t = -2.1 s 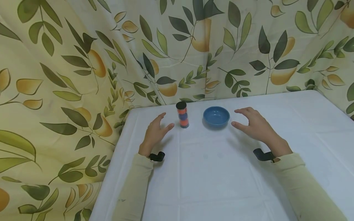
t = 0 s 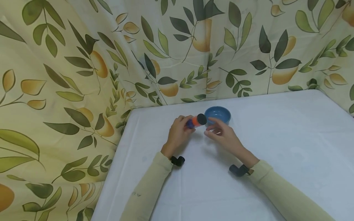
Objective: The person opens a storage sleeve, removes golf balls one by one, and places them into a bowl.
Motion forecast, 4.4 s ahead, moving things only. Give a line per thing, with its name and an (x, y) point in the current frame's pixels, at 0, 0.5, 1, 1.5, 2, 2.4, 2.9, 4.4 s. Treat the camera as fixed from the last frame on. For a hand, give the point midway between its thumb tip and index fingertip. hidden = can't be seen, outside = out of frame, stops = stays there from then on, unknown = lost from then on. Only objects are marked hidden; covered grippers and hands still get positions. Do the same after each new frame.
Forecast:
clear plastic storage sleeve: (192, 123) (191, 128) (190, 131) (190, 133) (191, 133) (190, 133) (191, 134) (184, 128)
black round cap: (202, 119) (203, 125) (203, 128) (204, 129) (204, 130) (205, 131) (205, 131) (208, 136)
orange golf ball: (196, 121) (197, 126) (196, 130) (198, 132) (198, 132) (198, 133) (198, 134) (191, 127)
blue golf ball: (190, 123) (189, 129) (187, 132) (189, 133) (188, 133) (189, 133) (189, 134) (182, 128)
orange golf ball: hidden hidden hidden (181, 135) (181, 134) (181, 134) (181, 135) (174, 131)
left hand: (200, 123) (199, 128) (197, 132) (197, 133) (197, 134) (198, 135) (198, 135) (191, 129)
right hand: (212, 126) (208, 124) (208, 129) (209, 131) (210, 131) (210, 132) (211, 134) (216, 136)

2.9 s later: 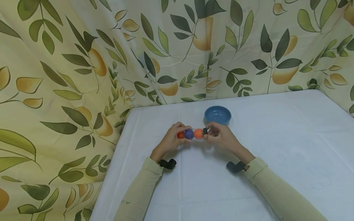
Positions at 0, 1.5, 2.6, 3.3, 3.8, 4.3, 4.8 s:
clear plastic storage sleeve: (191, 134) (184, 128) (185, 130) (192, 125) (195, 125) stops
orange golf ball: (199, 134) (192, 126) (193, 128) (200, 125) (203, 125) (208, 126) (209, 126)
blue golf ball: (189, 134) (182, 128) (183, 130) (189, 125) (191, 125) (197, 125) (198, 126)
orange golf ball: (181, 135) (174, 130) (175, 131) (181, 125) (184, 124) (187, 125) (187, 126)
left hand: (198, 135) (191, 129) (193, 130) (198, 125) (201, 125) stops
right hand: (211, 134) (216, 136) (216, 137) (218, 127) (215, 127) stops

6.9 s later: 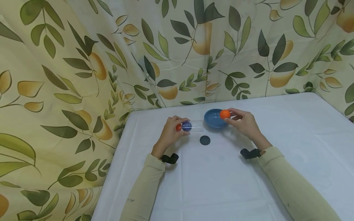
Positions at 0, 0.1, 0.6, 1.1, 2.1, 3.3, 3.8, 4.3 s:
orange golf ball: (225, 114) (224, 114) (222, 113) (220, 115) (218, 120) stops
blue golf ball: (187, 126) (187, 127) (187, 126) (187, 127) (187, 127) (189, 128) (192, 129) (204, 130)
orange golf ball: (179, 128) (179, 127) (179, 127) (180, 127) (180, 128) (182, 128) (184, 129) (193, 129)
right hand: (232, 114) (231, 113) (228, 113) (227, 114) (228, 115) (217, 128) (213, 130) (213, 131)

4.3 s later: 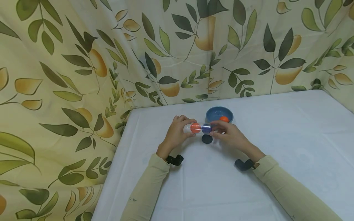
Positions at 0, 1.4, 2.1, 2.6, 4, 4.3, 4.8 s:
blue golf ball: (206, 129) (213, 128) (216, 125) (222, 120) (227, 110) (225, 109) (222, 110)
orange golf ball: (195, 128) (198, 127) (197, 126) (192, 126) (181, 127) stops
right hand: (216, 129) (219, 129) (223, 125) (228, 121) (234, 110) (231, 109) (228, 110)

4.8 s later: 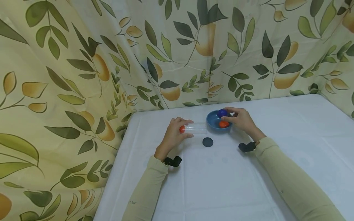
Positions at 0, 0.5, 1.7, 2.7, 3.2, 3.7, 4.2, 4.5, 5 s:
blue golf ball: (222, 114) (221, 114) (222, 114) (214, 123) stops
orange golf ball: (183, 130) (182, 129) (183, 129) (182, 129) (182, 130) (184, 130) (184, 130) (186, 130) (201, 130)
right hand: (228, 113) (228, 113) (228, 114) (233, 119) (223, 128) (218, 131) stops

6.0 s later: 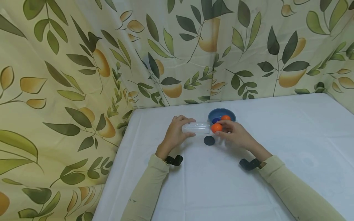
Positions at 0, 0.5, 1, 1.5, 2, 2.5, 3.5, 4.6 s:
orange golf ball: (217, 128) (220, 126) (225, 122) (229, 119) (228, 113) (225, 109) (222, 111) (221, 115)
right hand: (221, 129) (226, 127) (230, 122) (234, 119) (234, 112) (231, 109) (228, 111) (236, 117)

